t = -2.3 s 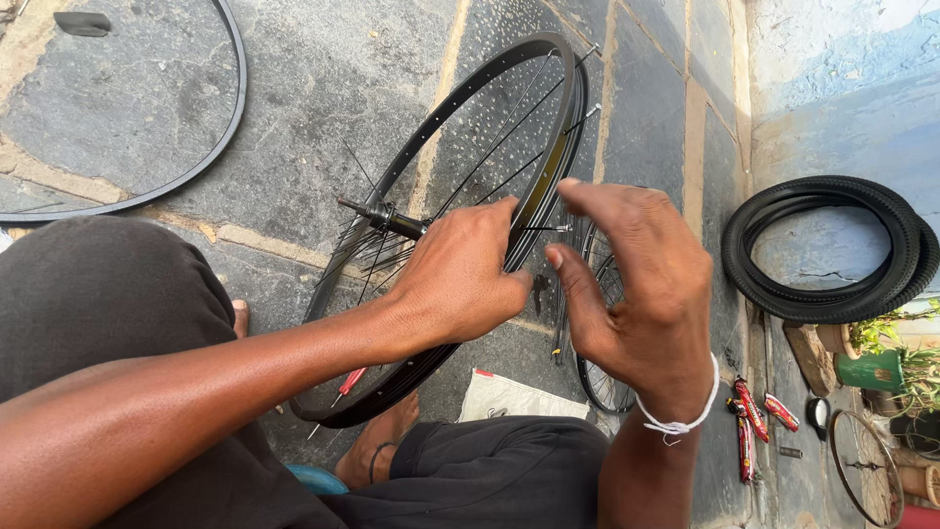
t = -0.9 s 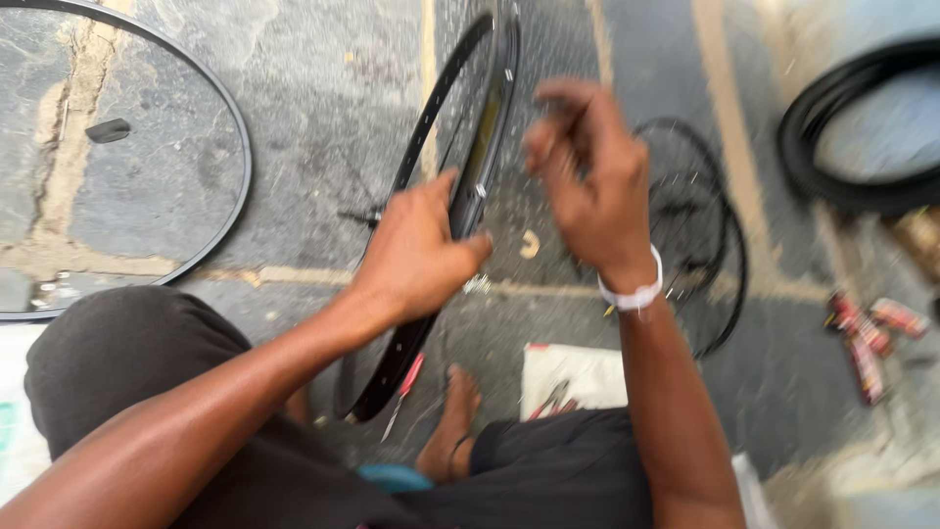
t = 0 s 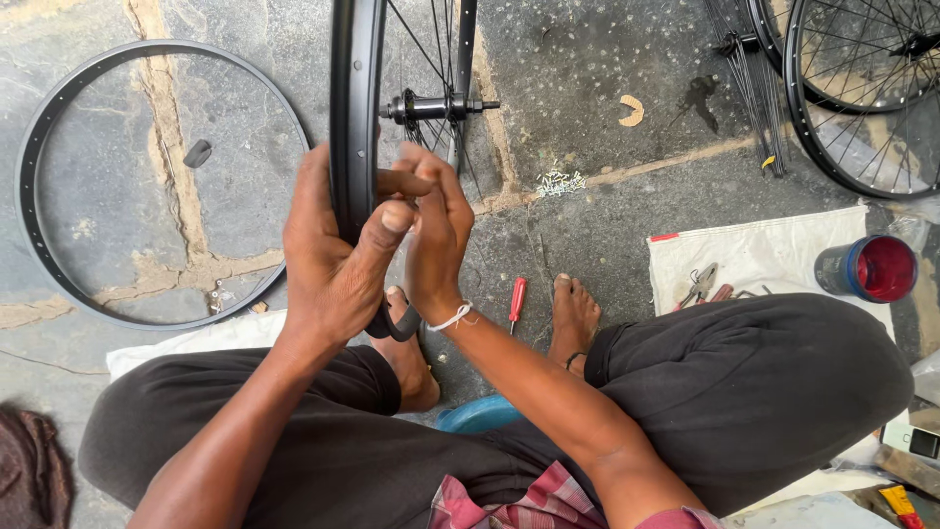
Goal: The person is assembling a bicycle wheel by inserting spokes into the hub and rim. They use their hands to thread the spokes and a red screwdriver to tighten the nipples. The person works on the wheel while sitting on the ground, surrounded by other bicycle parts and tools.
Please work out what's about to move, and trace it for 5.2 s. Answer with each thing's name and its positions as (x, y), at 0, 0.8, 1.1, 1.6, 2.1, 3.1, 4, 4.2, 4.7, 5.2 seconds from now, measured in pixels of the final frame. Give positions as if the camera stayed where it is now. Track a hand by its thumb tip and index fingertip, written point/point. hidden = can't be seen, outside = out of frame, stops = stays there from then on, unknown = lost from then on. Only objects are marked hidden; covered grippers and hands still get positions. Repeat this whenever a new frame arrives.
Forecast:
partly laced black bicycle wheel: (408, 115) (407, 118) (403, 117) (396, 118) (391, 118) (391, 130) (405, 134) (407, 136) (386, 167) (351, 114)
left hand: (406, 212)/(377, 150) (416, 202)/(379, 160) (413, 184)/(376, 144) (407, 178)/(372, 142) (403, 173)/(372, 143) (429, 211)/(394, 142) (432, 211)/(396, 177) (433, 208)/(391, 174) (429, 205)/(385, 185) (399, 163)/(371, 136)
right hand: (424, 179)/(415, 148) (446, 144)/(451, 154) (448, 171)/(457, 157) (441, 171)/(455, 176) (448, 169)/(449, 173) (434, 148)/(414, 143) (406, 197)/(399, 159) (414, 196)/(401, 159) (530, 133)/(532, 125) (542, 209)/(550, 208)

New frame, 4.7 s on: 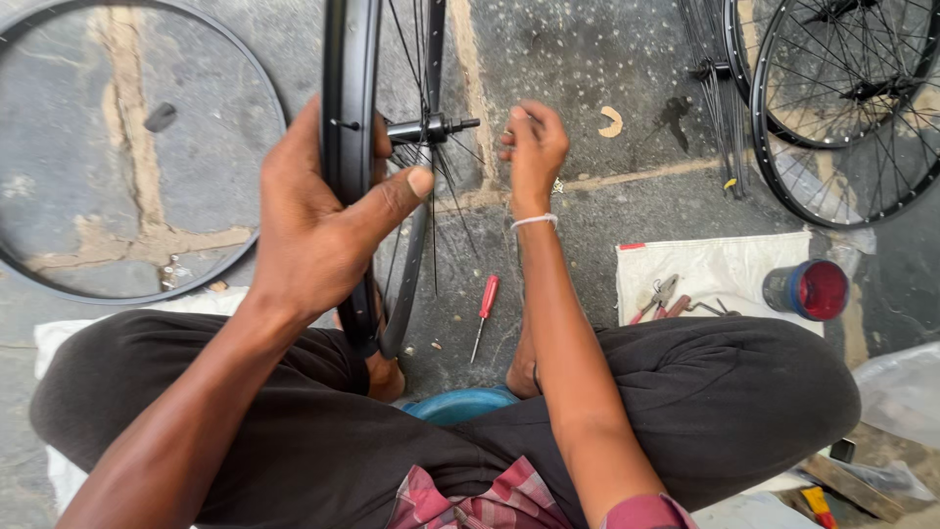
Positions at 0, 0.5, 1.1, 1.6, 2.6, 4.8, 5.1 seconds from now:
partly laced black bicycle wheel: (382, 135) (345, 75) (338, 116) (323, 150) (327, 151) (329, 94) (354, 77)
silver spoke nipple: hidden hidden outside (332, 107) (354, 115) hidden (295, 32)
left hand: (426, 178)/(380, 155) (395, 132)/(365, 102) (402, 152)/(377, 114) (408, 162)/(377, 130) (417, 167)/(391, 121) (367, 123)/(347, 114) (315, 172)/(292, 131)
right hand: (517, 119)/(519, 111) (520, 198)/(529, 198) outside (362, 109)/(283, 69) (339, 128)/(384, 101) unknown

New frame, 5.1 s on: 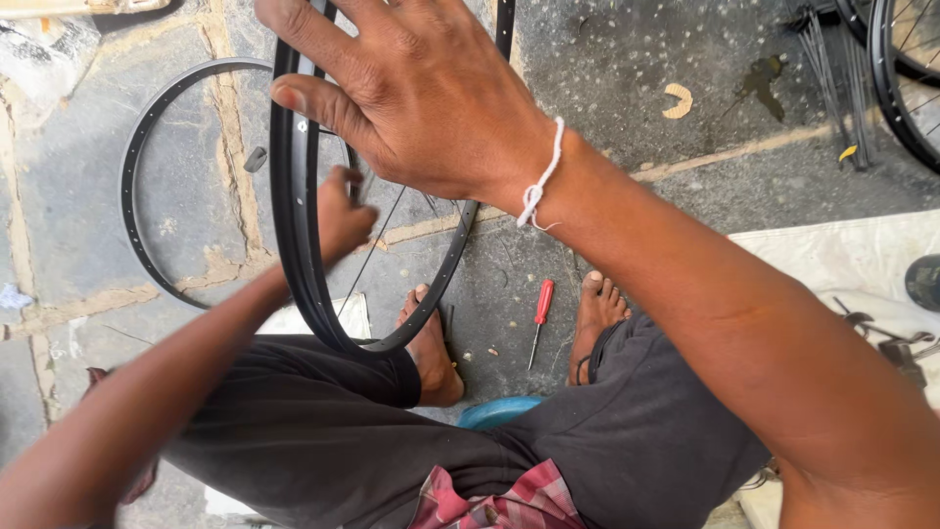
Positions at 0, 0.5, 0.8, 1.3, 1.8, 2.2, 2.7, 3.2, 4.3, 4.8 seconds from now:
partly laced black bicycle wheel: (389, 132) (395, 129) (401, 128) (372, 174) (411, 163) (414, 153) (407, 159) (360, 217) (353, 168) (370, 213)
silver spoke nipple: (303, 125) (296, 132) (303, 101) outside (352, 4) (327, 17) (326, 2) hidden outside (345, 20)
silver spoke nipple: hidden hidden hidden hidden hidden hidden hidden hidden outside (383, 177)
left hand: (368, 211)/(350, 173) outside/(248, 10) (363, 186)/(367, 183) (410, 257)/(383, 179) (417, 257)/(397, 193) (426, 268)/(390, 175) (430, 263)/(402, 178) (398, 240)/(369, 187) (416, 211)/(389, 161) (448, 240)/(406, 154)
right hand: (284, 103)/(260, 5) (296, 119)/(276, 14) (319, 89)/outside outside (434, 169)/(448, 151) (457, 171)/(459, 150) (442, 177)/(456, 160) (554, 146)/(559, 136) outside (395, 182)/(361, 97)

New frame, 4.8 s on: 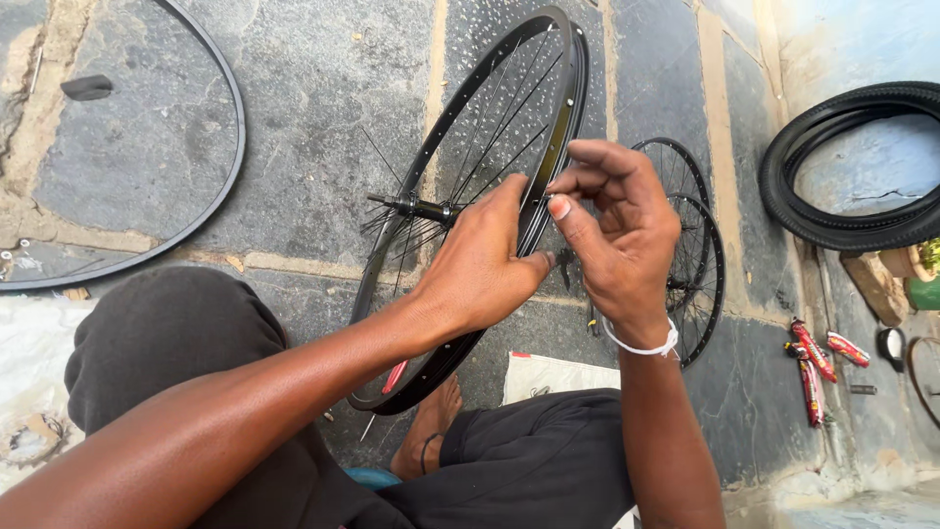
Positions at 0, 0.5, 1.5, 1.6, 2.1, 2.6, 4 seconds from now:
partly laced black bicycle wheel: (470, 213) (454, 216) (453, 225) (448, 227) (441, 215) (441, 212) (462, 211)
silver spoke nipple: (570, 103) (562, 106) (563, 115) (566, 120) (596, 68) (575, 69) (598, 72)
silver spoke nipple: (549, 195) (537, 205) (535, 216) (539, 213) (560, 198) (560, 193) hidden
left hand: (546, 254)/(528, 188) (542, 249)/(536, 201) (533, 251)/(537, 217) (532, 259)/(535, 219) (521, 251)/(523, 214) (522, 246)/(517, 210) (532, 245)/(527, 209)
right hand: (555, 202)/(580, 148) (544, 213)/(549, 186) (535, 225)/(542, 205) (537, 228)/(539, 211) (567, 205)/(594, 199) (547, 214)/(595, 214) (551, 196)/(587, 211)

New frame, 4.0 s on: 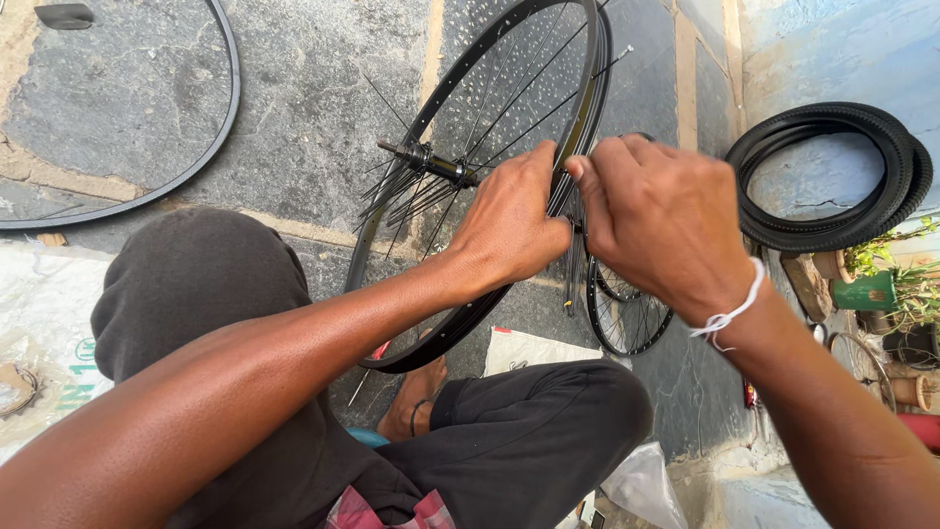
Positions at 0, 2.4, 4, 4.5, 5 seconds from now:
partly laced black bicycle wheel: (477, 179) (493, 155) (532, 159) (513, 145) (456, 119)
silver spoke nipple: hidden (506, 98) (527, 111) (548, 49) (541, 26)
left hand: (545, 218)/(543, 183) (486, 90)/(491, 116) (495, 79)/(473, 108) (483, 208)/(470, 175) (484, 191)/(467, 157)
right hand: (577, 166)/(611, 183) (555, 82)/(522, 85) (574, 99)/(547, 81) (521, 141)/(529, 143) (422, 205)/(417, 206)

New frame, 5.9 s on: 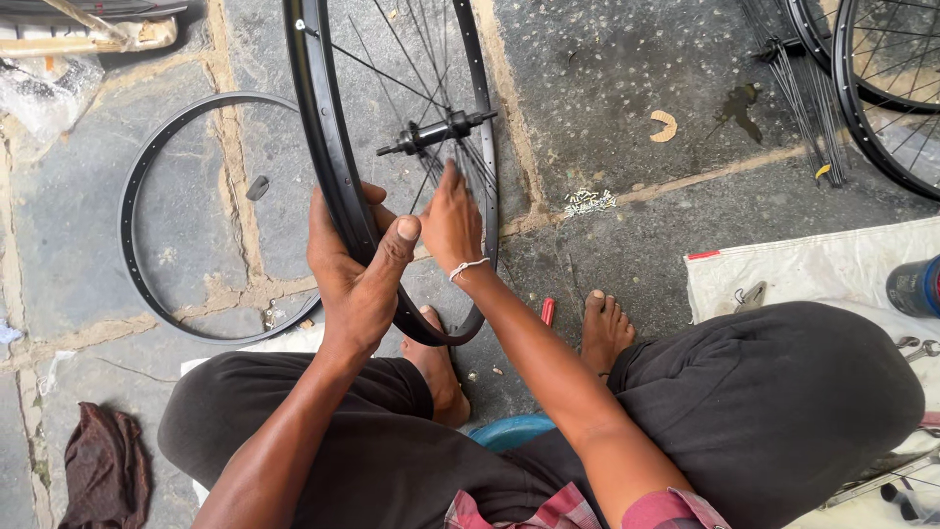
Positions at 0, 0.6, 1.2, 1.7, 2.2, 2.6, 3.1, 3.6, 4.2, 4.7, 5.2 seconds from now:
partly laced black bicycle wheel: (404, 137) (416, 136) (399, 146) (389, 150) (400, 161) (343, 188) (346, 137) (341, 170) (344, 208) (352, 200) (363, 200)
silver spoke nipple: (301, 25) (344, 30) (318, 51) (298, 43) (308, 61) (308, 48) (309, 31) (309, 13) (301, 34) (330, 33) (344, 30)
silver spoke nipple: hidden hidden hidden hidden hidden hidden hidden hidden (319, 220) (361, 234) hidden
left hand: (414, 220)/(378, 199) (428, 228)/(391, 205) (428, 238)/(391, 171) (422, 219)/(383, 201) (429, 229)/(408, 231) (386, 214)/(344, 227) (399, 193)/(368, 198) (401, 201)/(387, 175) (414, 218)/(398, 193) (426, 220)/(414, 198) (439, 225)/(425, 200)
right hand: (431, 200)/(451, 161) (446, 158)/(457, 169) (415, 169)/(408, 164) (416, 209)/(408, 182) (422, 197)/(420, 175) (619, 196)/(620, 194) (556, 202)/(558, 192) (546, 85)/(547, 85) (348, 210)/(274, 205) (355, 221)/(356, 198) (385, 215)/(400, 192)

